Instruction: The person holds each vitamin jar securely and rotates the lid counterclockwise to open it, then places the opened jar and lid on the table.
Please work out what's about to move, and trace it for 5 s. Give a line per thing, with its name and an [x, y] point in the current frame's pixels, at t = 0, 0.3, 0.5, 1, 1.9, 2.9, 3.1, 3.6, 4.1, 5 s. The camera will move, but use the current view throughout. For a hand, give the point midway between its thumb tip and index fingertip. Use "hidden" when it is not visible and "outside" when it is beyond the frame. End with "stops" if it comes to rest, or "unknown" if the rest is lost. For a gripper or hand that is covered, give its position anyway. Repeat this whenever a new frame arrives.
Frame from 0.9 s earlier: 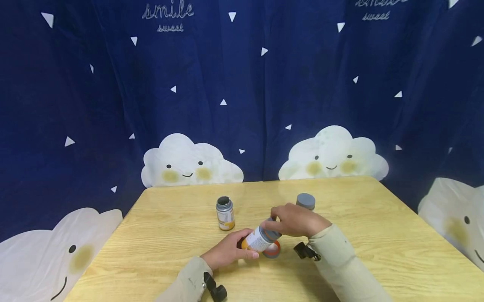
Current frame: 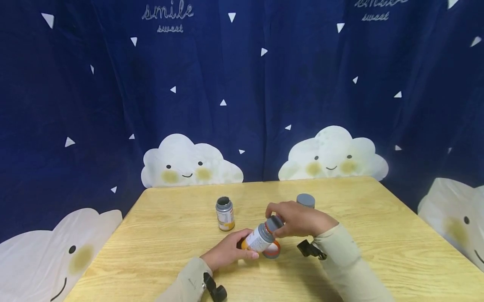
vitamin jar with white and orange label: [258, 240] [258, 238] [257, 234] [253, 223] [261, 214] [263, 212] stops
gray jar lid with orange inner rim: [275, 224] [278, 220] [278, 220] [279, 221] [294, 241] [306, 249] [309, 249] stops
left hand: [261, 245] [261, 242] [260, 239] [258, 228] [266, 218] [270, 215] [270, 215] [269, 215] [268, 215] [276, 195]
right hand: [274, 227] [277, 224] [278, 223] [279, 224] [295, 242] [308, 250] [312, 249] [312, 250] [310, 248] [311, 242]

